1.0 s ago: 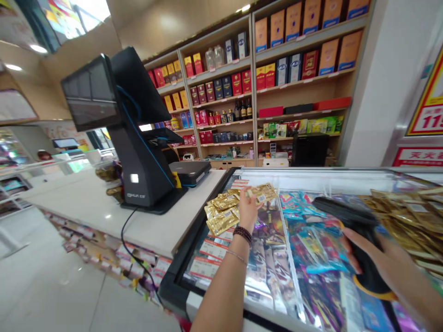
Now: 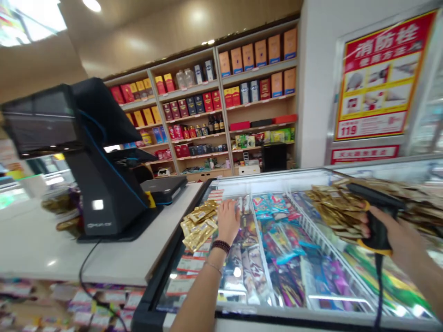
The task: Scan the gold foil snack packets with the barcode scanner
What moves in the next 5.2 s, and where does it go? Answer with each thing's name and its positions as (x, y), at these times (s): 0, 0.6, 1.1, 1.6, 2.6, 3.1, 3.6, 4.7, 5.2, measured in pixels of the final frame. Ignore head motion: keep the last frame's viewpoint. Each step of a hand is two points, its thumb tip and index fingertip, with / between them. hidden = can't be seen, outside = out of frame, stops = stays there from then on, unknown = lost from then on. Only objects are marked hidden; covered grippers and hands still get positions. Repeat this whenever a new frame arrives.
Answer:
black handheld barcode scanner: (378, 210) (442, 225) (437, 224) (358, 212) (282, 218) (284, 219) (295, 218) outside outside
gold foil snack packet: hidden (327, 192) (294, 201) (260, 210) (249, 200) (246, 199) (206, 213) hidden hidden
left hand: (236, 211)/(238, 204) (353, 204)/(337, 197) unknown
right hand: (357, 206)/(363, 209) (417, 213)/(422, 227) (411, 214)/(422, 229) (335, 206)/(344, 219) (273, 221)/(279, 232) (273, 222)/(281, 234) (281, 219)/(287, 226) (438, 227)/outside (436, 227)/outside

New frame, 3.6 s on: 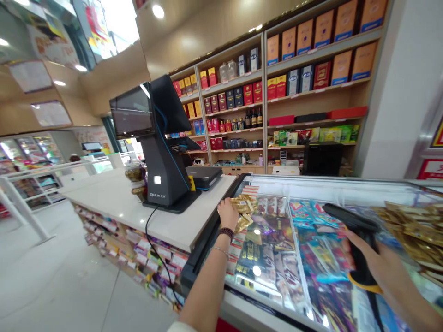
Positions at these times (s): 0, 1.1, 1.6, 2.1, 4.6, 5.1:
black handheld barcode scanner: (359, 234) outside outside outside outside outside
gold foil snack packet: hidden (410, 216) (400, 224) (299, 205) hidden hidden
left hand: (232, 206)/(232, 199) (427, 226)/(407, 221) (371, 220)/(359, 216) (302, 206)/(292, 209) (245, 202)/(245, 198) (409, 224)/(404, 222)
right hand: (337, 230)/(343, 240) outside outside (431, 239)/outside outside outside

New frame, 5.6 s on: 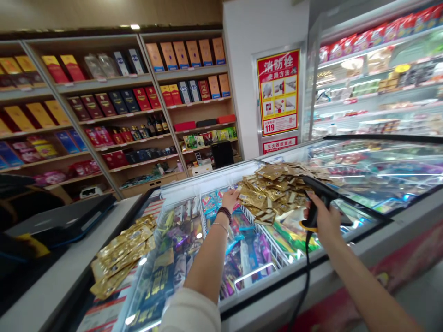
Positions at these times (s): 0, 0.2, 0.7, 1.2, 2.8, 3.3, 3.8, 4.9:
black handheld barcode scanner: (318, 196) (317, 197) (250, 206) (216, 223) (215, 227) (265, 214) (317, 200) (314, 202)
gold foil snack packet: (249, 196) (237, 201) (202, 207) (191, 202) (187, 204) (140, 217) hidden hidden
left hand: (241, 189)/(241, 189) (226, 193)/(225, 195) (196, 207)/(196, 209) (181, 204)/(184, 203) (177, 204)/(181, 204) (137, 213)/(135, 211) (136, 222)/(125, 217) unknown
right hand: (303, 193)/(311, 198) (303, 194)/(311, 201) (237, 207)/(246, 212) (207, 230)/(215, 237) (204, 237)/(215, 243) unknown

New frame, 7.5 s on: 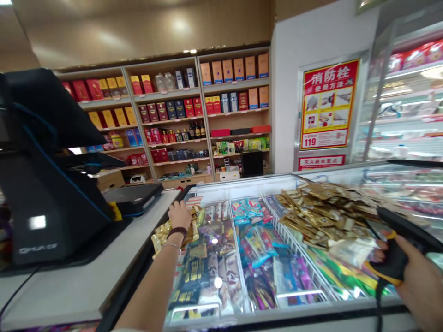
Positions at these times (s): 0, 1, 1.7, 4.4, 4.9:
black handheld barcode scanner: (403, 240) (394, 241) (266, 219) (396, 245) (388, 245)
gold foil snack packet: hidden hidden hidden (294, 225) (267, 219)
right hand: (381, 233)/(383, 237) (376, 232)/(377, 238) (258, 220)/(266, 235) (382, 235)/(380, 243) (371, 237)/(372, 241)

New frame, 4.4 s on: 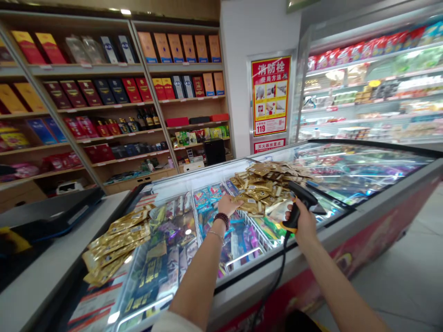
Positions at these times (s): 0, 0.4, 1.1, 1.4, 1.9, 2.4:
black handheld barcode scanner: (299, 200) (295, 202) (210, 201) (210, 205) (214, 206) (227, 199)
gold foil snack packet: (242, 202) (220, 203) (181, 204) (183, 205) (185, 205) hidden
right hand: (291, 196)/(293, 201) (286, 198)/(288, 201) (202, 204)/(213, 215) (202, 209)/(213, 220) (203, 210)/(215, 219) (216, 203)/(225, 207)

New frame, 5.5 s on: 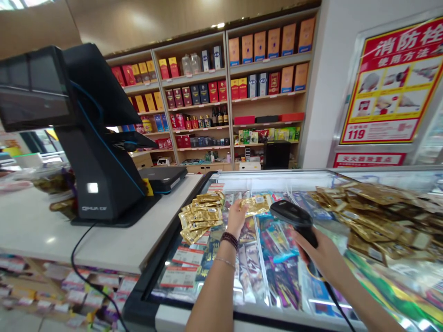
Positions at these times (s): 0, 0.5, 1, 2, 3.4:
black handheld barcode scanner: (298, 222) (297, 223) (325, 218) outside outside
gold foil snack packet: (256, 205) (255, 203) (214, 193) hidden hidden
gold foil snack packet: hidden hidden hidden (336, 197) (276, 205)
left hand: (246, 205)/(248, 203) (249, 202)/(248, 200) (211, 196)/(213, 188) (332, 202)/(327, 195) (266, 201)/(269, 202)
right hand: (289, 230)/(296, 242) (290, 230)/(298, 246) (312, 215)/(314, 223) outside outside

